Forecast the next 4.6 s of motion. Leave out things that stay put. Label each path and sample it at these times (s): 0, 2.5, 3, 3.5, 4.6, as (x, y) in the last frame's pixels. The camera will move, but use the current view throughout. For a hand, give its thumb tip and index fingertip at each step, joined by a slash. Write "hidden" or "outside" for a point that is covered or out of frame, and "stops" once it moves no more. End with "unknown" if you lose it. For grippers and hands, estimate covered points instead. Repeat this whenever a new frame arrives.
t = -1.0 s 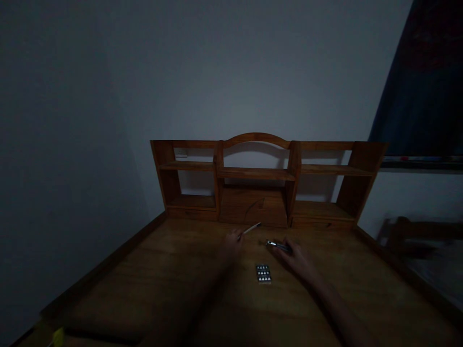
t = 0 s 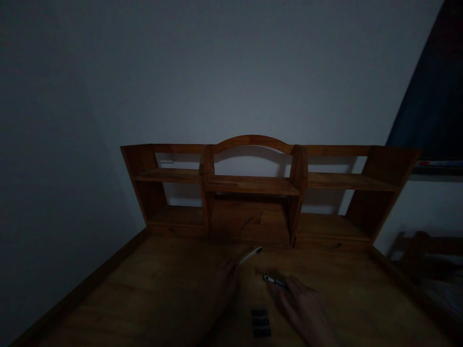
silver and black razor handle: (276, 281) hidden outside (289, 267) (287, 271)

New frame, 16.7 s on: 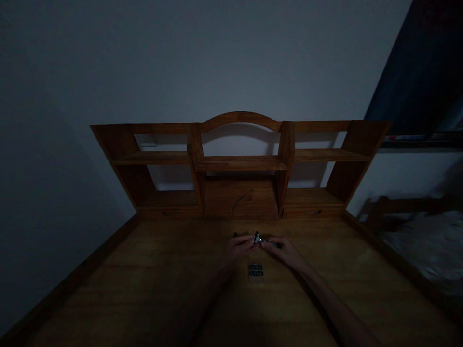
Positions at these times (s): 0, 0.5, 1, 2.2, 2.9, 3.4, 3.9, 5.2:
right hand: (265, 243)/(263, 251) (265, 241)/(270, 254) (266, 240)/(272, 254) (266, 241)/(269, 255) (266, 246)/(266, 256) (265, 244)/(270, 255) (264, 247)/(266, 256) (265, 245)/(263, 253)

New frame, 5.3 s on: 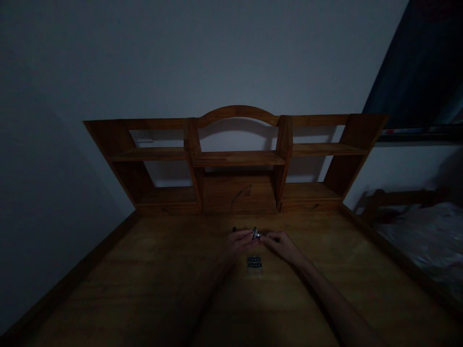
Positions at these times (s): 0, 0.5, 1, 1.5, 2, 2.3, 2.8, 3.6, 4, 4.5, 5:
left hand: (253, 235)/(256, 232) (254, 236)/(257, 232) (253, 234)/(254, 230) (248, 230)/(250, 228) (247, 230)/(248, 224) (246, 229)/(249, 226) (248, 230)/(250, 229) stops
right hand: (263, 238)/(262, 246) (262, 239)/(264, 248) (261, 241)/(263, 246) (262, 240)/(262, 236) stops

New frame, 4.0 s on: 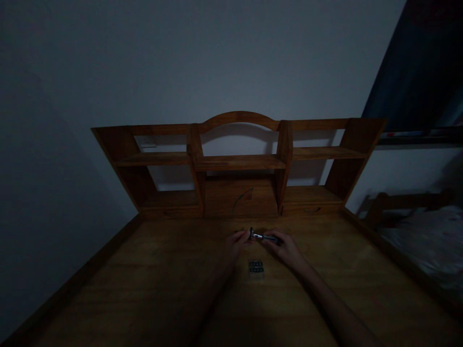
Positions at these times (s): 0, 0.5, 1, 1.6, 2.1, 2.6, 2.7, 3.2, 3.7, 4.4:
silver and black razor handle: (268, 238) (268, 238) (267, 238) (267, 238) (267, 237) (268, 234) (269, 234) (283, 226) (383, 253) (388, 262)
clear tray of razor cartridges: (256, 270) (256, 270) (256, 270) (256, 270) (256, 270) (256, 270) (256, 270) (260, 270) (352, 260) (362, 265)
dark razor blade cartridge: (251, 233) (251, 234) (251, 232) (250, 234) (249, 234) (253, 229) (255, 228) (272, 215) (368, 244) (373, 253)
left hand: (249, 233)/(252, 235) (249, 233)/(252, 235) (249, 232)/(252, 234) (248, 232)/(252, 234) (246, 231)/(251, 233) (243, 230)/(249, 233) (250, 236)/(252, 236) (265, 282)/(265, 254) (366, 278)/(356, 252) (250, 239)/(249, 237)
right hand: (266, 241)/(263, 237) (265, 241)/(262, 238) (265, 241)/(262, 237) (265, 242)/(262, 238) (265, 241)/(262, 238) (266, 238)/(264, 234) (267, 237)/(266, 233) (284, 230)/(284, 231) (381, 259)/(376, 253) (398, 263)/(392, 260)

